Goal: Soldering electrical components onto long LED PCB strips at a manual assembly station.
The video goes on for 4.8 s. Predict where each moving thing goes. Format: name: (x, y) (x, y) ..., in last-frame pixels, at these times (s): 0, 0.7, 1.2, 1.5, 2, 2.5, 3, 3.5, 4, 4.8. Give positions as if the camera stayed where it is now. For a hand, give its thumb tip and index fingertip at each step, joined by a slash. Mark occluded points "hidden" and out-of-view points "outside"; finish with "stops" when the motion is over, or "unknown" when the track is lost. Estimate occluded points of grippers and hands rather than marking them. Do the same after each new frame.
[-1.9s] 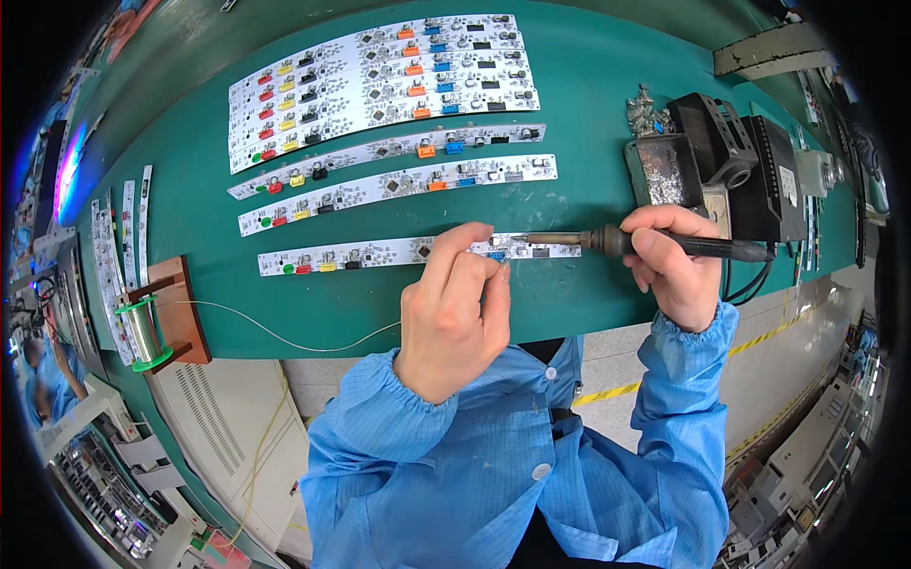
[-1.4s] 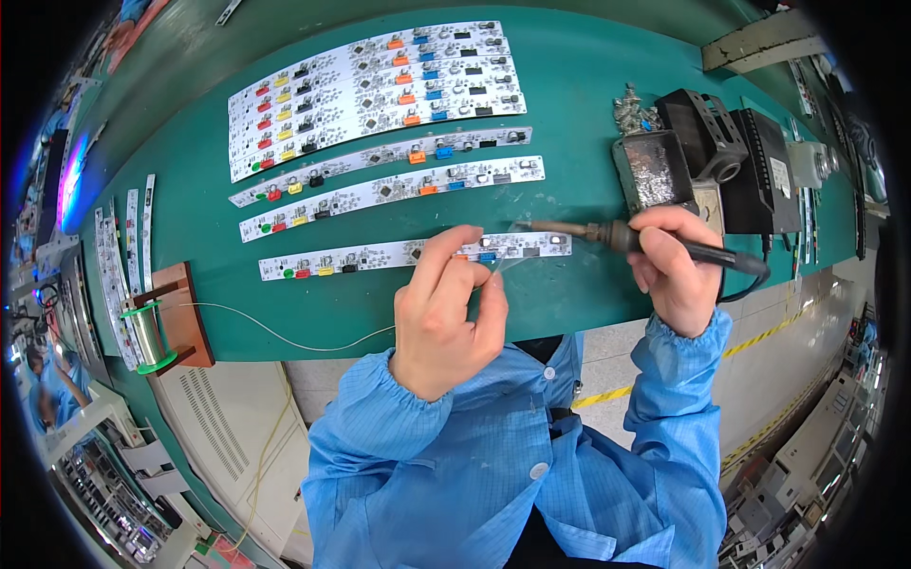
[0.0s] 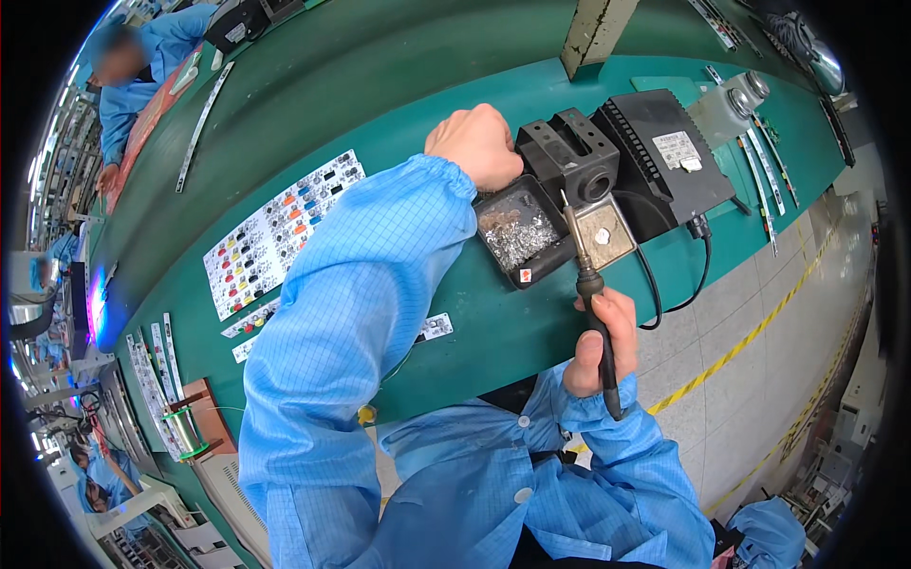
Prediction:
soldering iron with black handle: (594, 302) (585, 296) (617, 285) (603, 264) (625, 271) (629, 263) (439, 354) (473, 296) (445, 309) (435, 327)
long white LED PCB strip: (431, 329) (431, 329) (431, 329) (431, 329) (431, 329) (431, 329) (431, 329) (391, 323) (395, 340) (361, 363)
small clear LED component: hidden hidden (511, 204) (520, 284) (526, 272) (464, 326) (406, 374) (314, 376) (329, 358) (344, 349)
left hand: (505, 159)/(498, 158) (487, 147)/(488, 146) (500, 211)/(507, 191) (510, 302)/(519, 266) (516, 294)/(520, 264) (501, 147)/(498, 137) (393, 382)/(403, 372) (311, 384)/(304, 372) (320, 363)/(317, 353) (334, 363)/(339, 355)
right hand: (584, 337)/(595, 293) (577, 332)/(588, 293) (594, 320)/(618, 267) (534, 299)/(600, 238) (562, 277)/(623, 266) (580, 266)/(628, 259) (418, 371)/(438, 366) (462, 322)/(454, 287) (455, 328)/(422, 311) (450, 347)/(421, 334)

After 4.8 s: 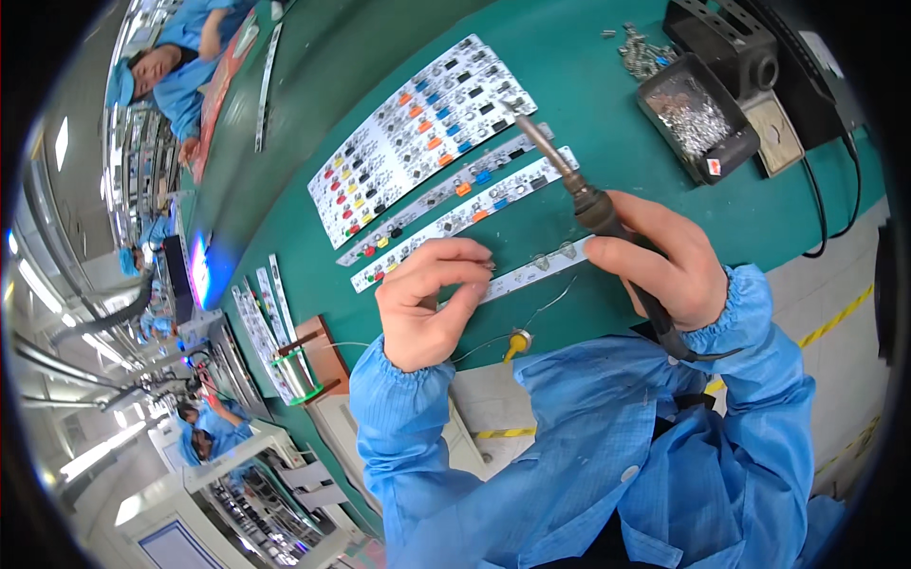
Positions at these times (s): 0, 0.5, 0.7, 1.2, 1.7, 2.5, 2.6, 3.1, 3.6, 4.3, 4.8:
soldering iron with black handle: (609, 232) (608, 233) (610, 234) (614, 228) (595, 227) (598, 230) (596, 222) (621, 210) (622, 306) (608, 369) (595, 364)
long white LED PCB strip: (498, 286) (513, 281) (514, 282) (521, 278) (510, 278) (511, 270) (514, 264) (497, 273) (525, 267) stops
thin silver solder wire: (467, 354) (467, 354) (467, 354) (467, 354) (467, 354) (467, 354) (467, 354) (418, 367) (446, 379) stops
small clear LED component: (490, 266) (514, 273) (518, 273) (525, 271) (506, 275) hidden hidden hidden hidden hidden hidden
left hand: (477, 284)/(484, 273) (487, 286)/(502, 282) (491, 284)/(509, 277) (490, 282)/(513, 281) (493, 297)/(510, 284) (497, 284)/(507, 279) (505, 276)/(516, 269) (541, 320)/(546, 303) (580, 370)/(580, 370) (528, 312)/(514, 324) (531, 310)/(520, 316)
right hand: (623, 259)/(598, 239) (616, 270)/(591, 244) (614, 262)/(597, 242) (617, 266)/(592, 238) (616, 263)/(588, 232) (609, 263)/(580, 224) (608, 258)/(579, 216) (624, 220)/(603, 189) (606, 350)/(607, 309) (591, 380)/(613, 355) (577, 359)/(586, 342)

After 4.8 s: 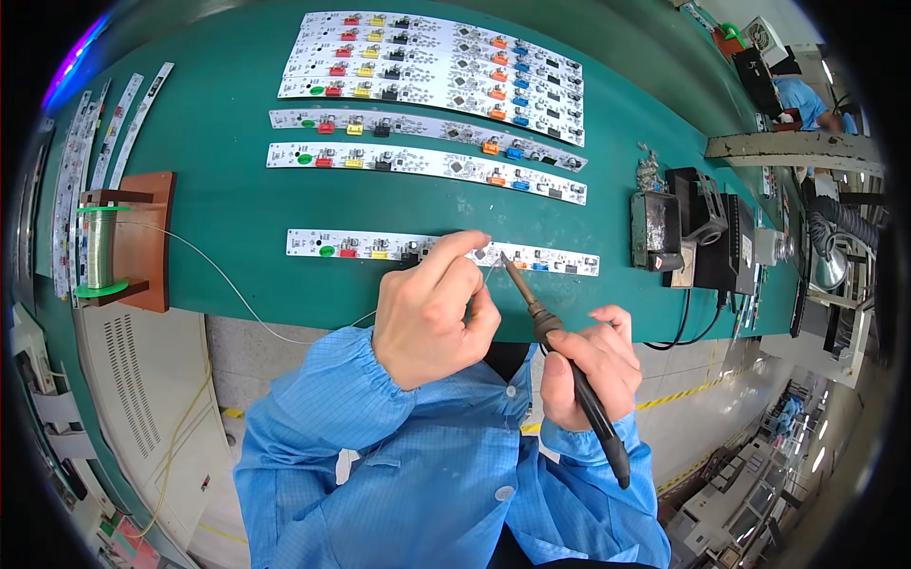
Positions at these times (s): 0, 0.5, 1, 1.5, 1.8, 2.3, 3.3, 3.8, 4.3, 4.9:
soldering iron with black handle: (565, 358) (565, 357) (676, 337) (614, 261) (616, 285) (627, 286) (634, 286) (633, 290) (646, 296) (644, 288)
long white LED PCB strip: (434, 249) (434, 249) (434, 249) (413, 246) (401, 242) (394, 237) (441, 248) (392, 250) outside outside
long white LED PCB strip: (438, 164) (438, 164) (438, 164) (438, 164) (438, 164) (438, 164) (438, 164) (438, 164) (438, 164) (455, 239)
thin silver solder wire: (299, 341) (298, 340) (279, 340) (318, 317) stops
left hand: (475, 292)/(468, 292) (477, 286)/(471, 289) (465, 289)/(460, 299) (293, 242)/(277, 223) (264, 214)/(260, 202) (244, 227)/(249, 190) (294, 276)/(291, 232) (236, 200)/(253, 200) (413, 104)/(410, 81) (468, 256)/(488, 232)
right hand: (550, 349)/(555, 338) (554, 345)/(557, 334) (653, 361)/(683, 332) (590, 282)/(628, 247) (592, 286)/(628, 270) (592, 290)/(635, 270) (604, 297)/(639, 279) (597, 301)/(637, 281) (612, 310)/(655, 291) (604, 301)/(648, 280)

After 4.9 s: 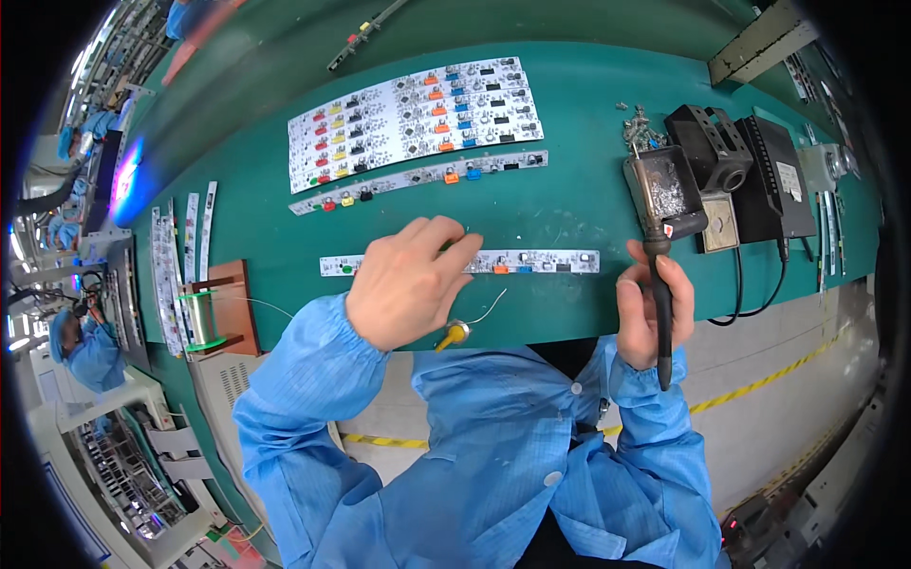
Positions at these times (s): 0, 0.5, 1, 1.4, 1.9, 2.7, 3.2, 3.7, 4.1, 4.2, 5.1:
soldering iron with black handle: (659, 265) (583, 304) (564, 322) (538, 360) (535, 354) (588, 356) (689, 289) (616, 275) (652, 242) (660, 247) (655, 259)
thin silver solder wire: (285, 312) (354, 370) (323, 353) (327, 351) (332, 351) (335, 352) (337, 345) (390, 336) (393, 327) (390, 320) (394, 318)
left hand: (464, 276)/(471, 252) (518, 370)/(522, 360) (465, 301)/(459, 301) (478, 296)/(465, 297) (481, 290)/(469, 296) (478, 293)/(467, 298) (471, 292)/(468, 295) (550, 340)/(556, 336) (531, 317)/(528, 319) (524, 307)/(517, 315) (533, 304)/(523, 311)
right hand: (621, 288)/(657, 255) (554, 366)/(577, 307) (549, 359)/(564, 312) (529, 349)/(531, 341) (530, 348)/(525, 336) (576, 350)/(583, 335) (680, 301)/(695, 269) (602, 310)/(597, 267) (635, 272)/(636, 234) (670, 263)/(649, 231) (655, 257)/(643, 249)

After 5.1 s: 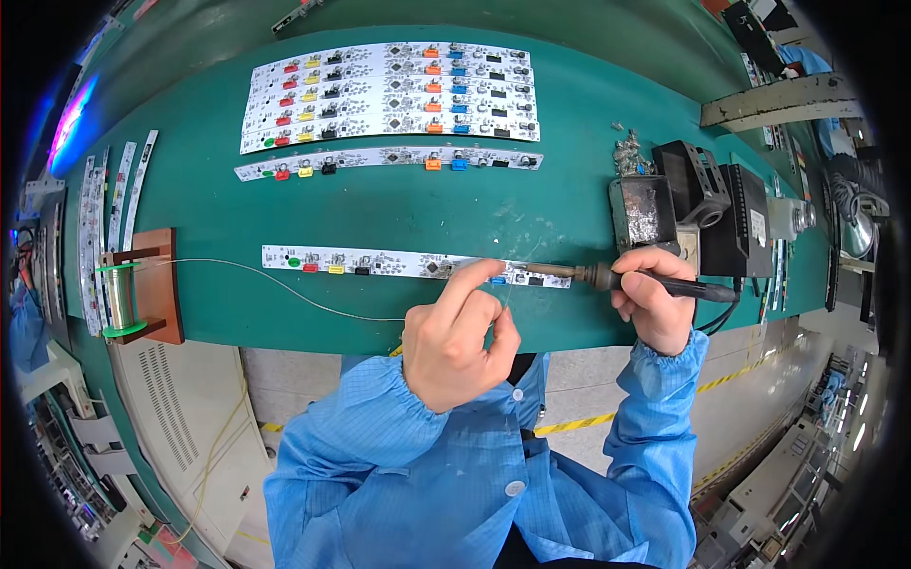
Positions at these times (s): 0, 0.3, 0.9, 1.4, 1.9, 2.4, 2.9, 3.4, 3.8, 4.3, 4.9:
soldering iron with black handle: (626, 280) (625, 279) (674, 310) (607, 271) (600, 268) (630, 283) (610, 278) (613, 291) (622, 292) (593, 281) (564, 317)
long white LED PCB strip: (420, 265) (420, 265) (420, 265) (426, 257) (422, 257) (441, 262) (422, 259) (435, 256) (438, 257) (434, 254) (426, 259)
thin silver solder wire: (335, 312) (337, 311) (338, 308) (338, 313) (338, 313) (338, 313) (338, 313) (338, 313) (338, 313) (338, 313) (318, 327)
left hand: (496, 312)/(488, 319) (500, 308)/(493, 315) (501, 312)/(494, 321) (296, 273)/(277, 235) (280, 268)/(264, 235) (272, 286)/(266, 251) (237, 262)/(241, 237) (249, 244)/(255, 223) (252, 247)/(256, 225) (319, 266)/(322, 249) (522, 380)/(529, 365)
right hand: (627, 279)/(616, 268) (632, 275)/(620, 267) (683, 340)/(678, 311) (581, 285)/(604, 246) (573, 281)/(594, 243) (597, 288)/(630, 266) (573, 291)/(613, 268) (586, 296)/(622, 285) (589, 296)/(628, 287) (572, 298)/(593, 261) (543, 366)/(571, 321)

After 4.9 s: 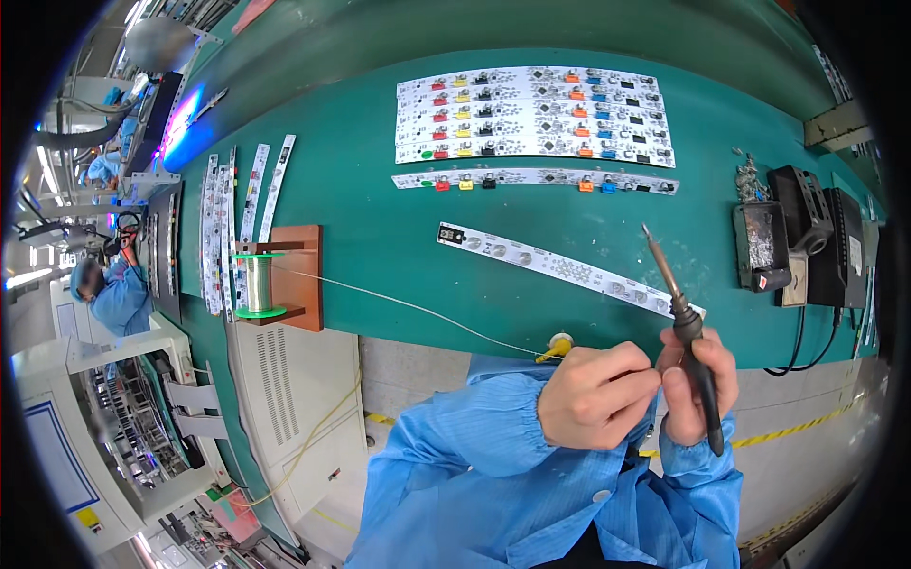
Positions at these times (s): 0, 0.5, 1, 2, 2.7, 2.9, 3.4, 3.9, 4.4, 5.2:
soldering iron with black handle: (690, 336) (752, 319) (736, 325) (733, 326) (754, 339) (705, 316) (721, 307) (746, 319) (747, 309) (750, 299)
long white LED PCB strip: (572, 272) (572, 272) (572, 272) (572, 272) (572, 272) (577, 271) (598, 269) (639, 286) (574, 180) outside
long white LED PCB strip: (541, 175) (541, 175) (541, 175) (541, 175) (541, 175) (541, 175) (541, 175) (541, 175) (554, 215) (573, 284)
thin silver solder wire: (463, 327) (485, 325) (484, 323) (489, 322) (559, 331) stops
left hand: (646, 392)/(656, 379) (624, 344)/(622, 343) (624, 337)/(618, 343) (626, 337)/(619, 343) (503, 289)/(512, 270) (486, 268)/(500, 236) (485, 258)/(491, 230) (489, 275)/(503, 237) (426, 187)/(430, 149) (563, 274)/(572, 271)
right hand: (666, 381)/(697, 340) (761, 352)/(752, 309) (741, 337)/(732, 317) (738, 336)/(732, 318) (740, 347)/(755, 322) (689, 329)/(707, 299) (703, 307)/(726, 305) (715, 319)/(752, 315) (713, 315)/(758, 295) (715, 309)/(758, 284)

